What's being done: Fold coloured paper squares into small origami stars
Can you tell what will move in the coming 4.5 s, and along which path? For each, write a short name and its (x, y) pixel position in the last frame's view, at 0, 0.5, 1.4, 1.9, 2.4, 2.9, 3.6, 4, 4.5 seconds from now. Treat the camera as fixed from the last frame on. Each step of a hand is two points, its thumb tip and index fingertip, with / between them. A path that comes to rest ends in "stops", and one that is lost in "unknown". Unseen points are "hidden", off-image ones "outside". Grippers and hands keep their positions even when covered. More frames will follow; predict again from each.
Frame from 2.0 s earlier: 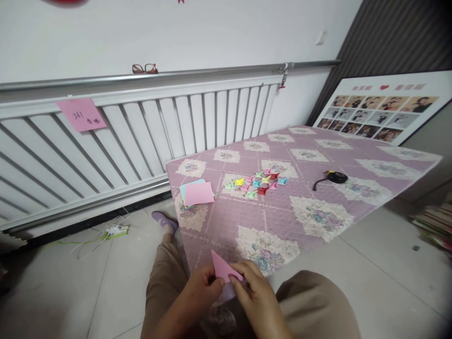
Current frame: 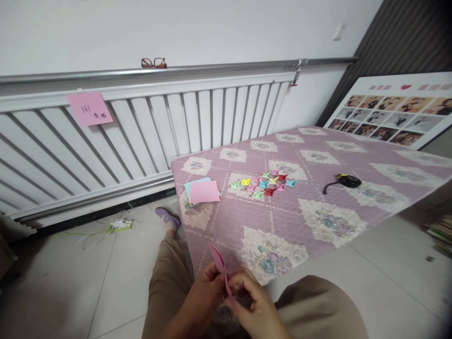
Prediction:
pink origami paper: (222, 268) (233, 304) (233, 308) stops
left hand: (229, 274)/(229, 276) (227, 294)/(226, 293) (225, 299)/(224, 290) (223, 300)/(223, 291) (222, 297)/(223, 289) (221, 298)/(222, 288) stops
right hand: (229, 298)/(232, 295) (237, 295)/(232, 295) (236, 297)/(233, 296) (237, 296)/(234, 296) (236, 301)/(231, 297) (237, 312)/(231, 300) (233, 305)/(233, 299) stops

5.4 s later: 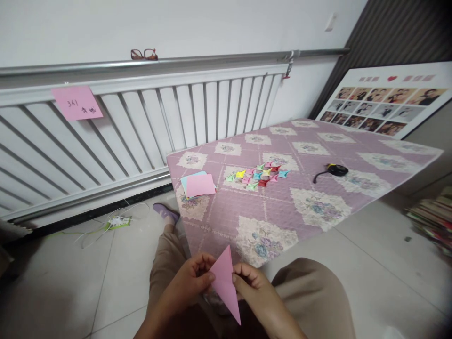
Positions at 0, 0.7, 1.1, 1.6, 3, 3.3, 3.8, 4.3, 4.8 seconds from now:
pink origami paper: (225, 282) (226, 286) (226, 288) (224, 276) (218, 274) (219, 269) (220, 267) (220, 272) (222, 279)
right hand: (228, 272)/(228, 280) (230, 275)/(231, 281) (230, 277)/(230, 280) (229, 274)/(231, 276) (234, 263)/(229, 271) (233, 263)/(228, 270) (251, 261)/(253, 267) (240, 278)/(237, 283) (236, 291)/(234, 295)

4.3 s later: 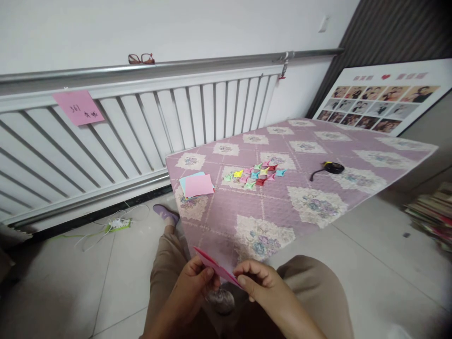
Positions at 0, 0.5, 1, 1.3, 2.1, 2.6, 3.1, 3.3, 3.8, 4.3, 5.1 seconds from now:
pink origami paper: (218, 268) (219, 275) (217, 273) (218, 272) (222, 278) (221, 275) (221, 271) (221, 271) (220, 269) (222, 271) (222, 273)
left hand: (215, 268)/(215, 268) (215, 270)/(214, 271) (216, 273)/(216, 273) (215, 274)/(217, 273) (216, 275)/(219, 276) (216, 274)/(219, 275) (220, 269)/(221, 269) stops
right hand: (236, 273)/(234, 279) (233, 286)/(231, 290) (232, 289)/(226, 296) (231, 287)/(228, 296) (231, 283)/(231, 293) (233, 297)/(229, 296) (236, 294)/(232, 292) (234, 290)/(231, 291) (231, 284)/(226, 288) (233, 291)/(230, 292) (237, 296)/(231, 290)

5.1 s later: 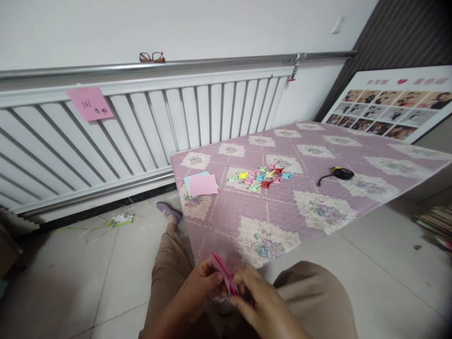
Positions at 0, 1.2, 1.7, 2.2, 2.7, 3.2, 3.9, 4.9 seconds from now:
pink origami paper: (226, 274) (231, 272) (242, 256) (247, 245) (242, 233) (239, 231) (242, 229) (251, 220)
left hand: (225, 274)/(225, 272) (225, 260)/(226, 263) (243, 250)/(242, 236) (249, 237)/(248, 233) (235, 231)/(240, 216) (227, 230)/(242, 232) (240, 247)/(240, 240) (236, 225)/(239, 204)
right hand: (240, 297)/(235, 291) (246, 283)/(229, 283) (248, 259)/(237, 261) (250, 246)/(244, 246) (252, 241)/(246, 242) (251, 239)/(247, 242) (252, 236)/(256, 243) (243, 230)/(245, 237)

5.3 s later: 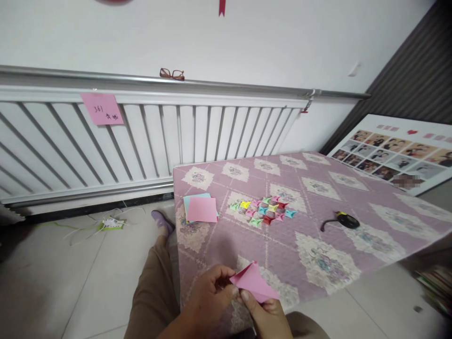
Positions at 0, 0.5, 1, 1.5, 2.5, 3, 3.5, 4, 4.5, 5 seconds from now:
pink origami paper: (253, 283) (252, 289) (254, 290) (245, 282) (240, 287) (241, 291) (240, 292) (238, 295) (231, 298) (229, 298)
left hand: (236, 288)/(238, 283) (238, 288)/(236, 282) (242, 286)/(237, 285) (229, 285)/(227, 286) (233, 303)/(233, 309) (235, 305)/(231, 312) (235, 307)/(232, 315) (236, 313)/(232, 321) (226, 287)/(216, 290) (223, 285)/(212, 289)
right hand: (241, 290)/(235, 290) (239, 295)/(234, 294) (239, 296)/(234, 299) (237, 294)/(228, 290) (244, 292)/(242, 304) (246, 285)/(243, 295) (246, 281)/(247, 289) (244, 273)/(245, 289) (233, 276)/(235, 293) (231, 276)/(234, 292)

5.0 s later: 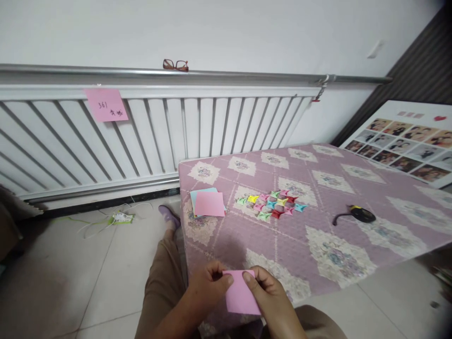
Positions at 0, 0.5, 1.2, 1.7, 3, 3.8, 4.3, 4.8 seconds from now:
pink origami paper: (242, 291) (240, 290) (241, 285) (240, 283) (230, 274) (233, 280) (237, 286) (239, 285)
left hand: (235, 278)/(224, 281) (228, 269)/(221, 283) (234, 282)/(231, 288) (232, 299)/(231, 304) (227, 275)/(227, 266) (235, 277)/(233, 272) (240, 279)/(236, 279) (241, 279)/(237, 279)
right hand: (244, 270)/(246, 285) (242, 270)/(244, 284) (245, 264)/(246, 278) (243, 262)/(246, 276) (240, 281)/(248, 295) (251, 274)/(248, 289) (253, 271)/(250, 284) (257, 269)/(254, 285)

